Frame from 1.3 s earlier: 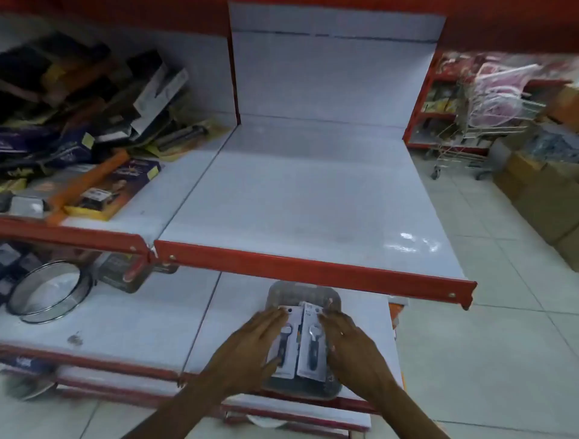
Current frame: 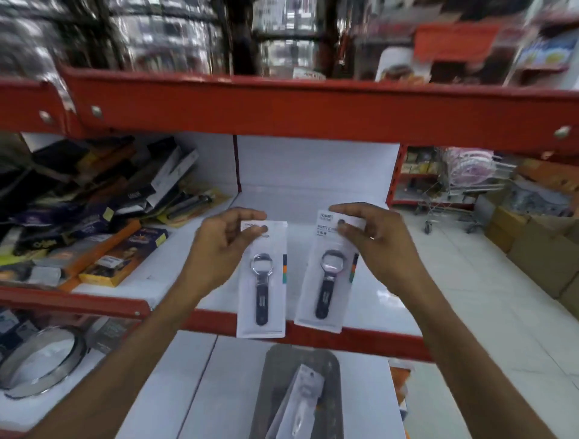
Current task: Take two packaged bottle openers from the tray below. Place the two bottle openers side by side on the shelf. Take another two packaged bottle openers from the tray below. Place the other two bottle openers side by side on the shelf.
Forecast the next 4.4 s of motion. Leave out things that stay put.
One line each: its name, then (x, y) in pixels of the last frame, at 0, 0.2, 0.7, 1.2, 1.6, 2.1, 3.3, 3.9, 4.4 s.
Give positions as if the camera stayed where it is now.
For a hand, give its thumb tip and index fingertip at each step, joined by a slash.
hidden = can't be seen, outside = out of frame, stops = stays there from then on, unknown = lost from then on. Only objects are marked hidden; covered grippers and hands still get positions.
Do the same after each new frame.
packaged black-handled bottle opener: (262, 281) (266, 272) (268, 285) (276, 293) (275, 293) stops
packaged black-handled bottle opener: (329, 273) (322, 267) (320, 288) (314, 296) stops
packaged white-handled bottle opener: (281, 412) (281, 412) (281, 412) (281, 412) (281, 412) (281, 412) (294, 412) (282, 378) (332, 284)
packaged white-handled bottle opener: (302, 406) (302, 406) (302, 406) (302, 406) (302, 406) (302, 406) (320, 408) (333, 378) (406, 270)
left hand: (261, 230)/(267, 221) (271, 235)/(275, 232) (264, 307)/(278, 268) (274, 316)/(286, 273) (275, 313)/(285, 269) (274, 389)/(281, 367) (294, 432)/(321, 374) (272, 386)/(276, 376) (327, 241)/(319, 226)
right hand: (337, 225)/(328, 211) (323, 233)/(315, 226) (313, 298)/(315, 268) (305, 307)/(307, 279) (303, 305)/(308, 271) (338, 399)/(331, 387) (333, 401)/(330, 389) (336, 363)/(328, 351) (403, 223)/(395, 218)

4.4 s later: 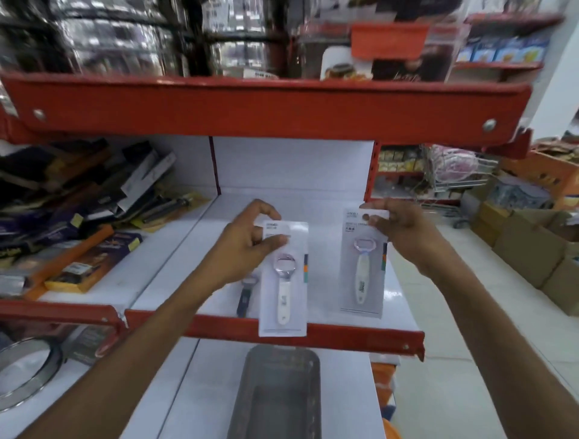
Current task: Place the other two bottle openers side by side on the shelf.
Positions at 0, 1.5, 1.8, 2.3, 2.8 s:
packaged white-handled bottle opener: (284, 279) (319, 295) (316, 296) stops
packaged white-handled bottle opener: (364, 262) (356, 300) (358, 315) stops
left hand: (290, 238)/(281, 223) (303, 304)/(306, 260) (285, 314)/(292, 272) (286, 314)/(293, 272) (281, 314)/(288, 273)
right hand: (366, 218)/(357, 213) (333, 298)/(333, 265) (310, 310)/(311, 280) (310, 306)/(308, 274) (308, 311)/(307, 279)

